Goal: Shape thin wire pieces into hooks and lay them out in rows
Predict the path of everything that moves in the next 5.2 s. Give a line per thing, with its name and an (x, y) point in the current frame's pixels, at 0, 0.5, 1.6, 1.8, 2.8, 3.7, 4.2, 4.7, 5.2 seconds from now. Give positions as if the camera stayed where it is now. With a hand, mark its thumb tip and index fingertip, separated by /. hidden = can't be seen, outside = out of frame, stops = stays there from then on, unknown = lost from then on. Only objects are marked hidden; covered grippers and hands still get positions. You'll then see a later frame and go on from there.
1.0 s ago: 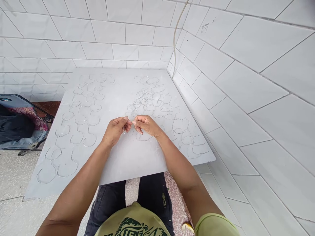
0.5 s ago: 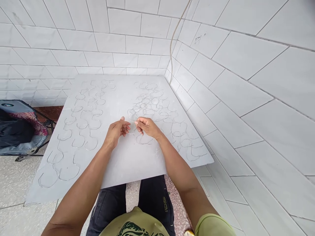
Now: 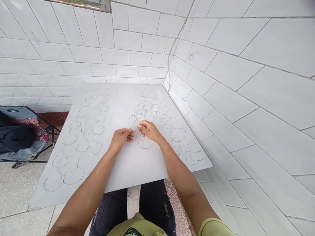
thin curved wire piece: (134, 123) (131, 121) (111, 98) (113, 98) stops
thin curved wire piece: hidden hidden hidden hidden (138, 119) (150, 117) (139, 125) (137, 124) (135, 126)
left hand: (132, 129)/(134, 133) (124, 123)/(128, 128) (133, 137)/(135, 141) (133, 136)/(135, 140) (133, 134)/(132, 138) (133, 134)/(132, 138) (133, 126)/(133, 125) (133, 125)/(134, 128) (131, 125)/(132, 126)
right hand: (138, 126)/(139, 129) (135, 123)/(136, 125) (116, 100)/(116, 101) (118, 97)/(118, 98) (139, 123)/(143, 120) (154, 112)/(154, 115) (148, 116)/(148, 119) (143, 120)/(142, 123) (138, 125)/(140, 133)

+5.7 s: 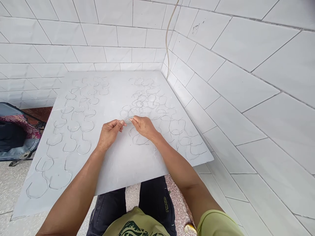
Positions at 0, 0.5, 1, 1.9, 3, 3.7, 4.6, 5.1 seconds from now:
thin curved wire piece: (127, 120) (129, 123) (129, 122) (127, 123) (122, 118) (129, 121) (127, 121) (129, 127)
left hand: (123, 121)/(126, 127) (129, 127)/(129, 133) (125, 122)/(128, 128) (123, 119)/(127, 126) (122, 124)/(124, 120) (124, 122)/(128, 123) (124, 121)/(127, 128) (125, 122)/(127, 129)
right hand: (131, 119)/(139, 125) (131, 121)/(137, 126) (133, 119)/(139, 125) (131, 124)/(138, 129) (126, 124)/(133, 130) (134, 114)/(132, 120) (136, 120)/(129, 121) (134, 127)/(130, 131)

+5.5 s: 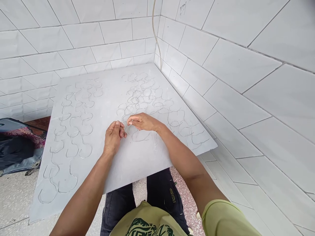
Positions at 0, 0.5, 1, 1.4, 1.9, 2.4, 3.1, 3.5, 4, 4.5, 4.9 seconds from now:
left hand: (120, 121)/(124, 127) (122, 120)/(126, 124) (118, 119)/(124, 126) (118, 119)/(124, 126) (130, 128)/(129, 128) (128, 127)/(127, 129) (124, 125)/(123, 126) (123, 125)/(121, 127) (124, 127)/(124, 128) (122, 125)/(121, 127) (123, 125)/(122, 127)
right hand: (130, 123)/(129, 127) (131, 121)/(129, 125) (132, 130)/(129, 133) (133, 128)/(131, 131) (132, 127)/(134, 131) (130, 125)/(135, 129) (127, 122)/(125, 125) (130, 122)/(122, 122) (128, 124)/(124, 125) (131, 117)/(128, 120) (131, 119)/(129, 114)

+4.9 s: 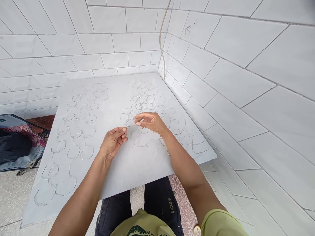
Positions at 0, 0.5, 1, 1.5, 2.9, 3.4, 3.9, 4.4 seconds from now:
thin curved wire piece: (131, 125) (130, 129) (130, 131) (131, 124) (128, 122) (130, 122) (125, 128) (128, 126)
right hand: (136, 124)/(134, 119) (135, 127)/(128, 129) (135, 128)/(127, 132) (139, 120)/(136, 123) (133, 120)/(137, 126) (135, 122)/(135, 127) (125, 129)/(128, 135) (131, 118)/(126, 121)

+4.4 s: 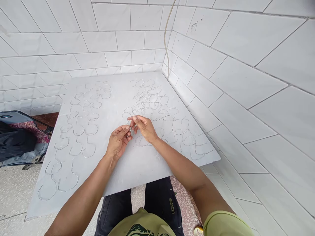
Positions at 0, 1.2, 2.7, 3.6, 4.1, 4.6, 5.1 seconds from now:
left hand: (131, 127)/(129, 129) (138, 132)/(136, 133) (127, 125)/(124, 137) (128, 126)/(131, 132) (138, 132)/(137, 136) (138, 132)/(138, 134) (131, 126)/(134, 134)
right hand: (134, 117)/(128, 120) (132, 125)/(133, 127) (133, 129)/(134, 132) (134, 120)/(130, 122) (133, 121)/(131, 126) (135, 122)/(135, 127) (137, 117)/(136, 123)

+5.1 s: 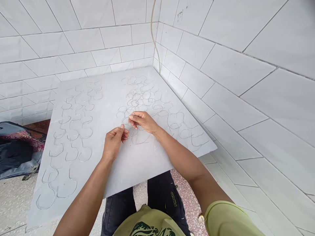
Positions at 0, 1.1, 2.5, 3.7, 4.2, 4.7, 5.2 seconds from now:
thin curved wire piece: (125, 123) (124, 123) (122, 122) (118, 128) (116, 132) (112, 127) (117, 123)
left hand: (125, 125)/(128, 134) (120, 126)/(122, 126) (117, 123)/(119, 123) (112, 122)/(116, 126) (107, 121)/(112, 124) (110, 121)/(112, 127) (112, 125)/(113, 120)
right hand: (129, 116)/(129, 122) (127, 120)/(128, 124) (128, 121)/(129, 126) (124, 128)/(123, 132) (124, 127)/(125, 132) stops

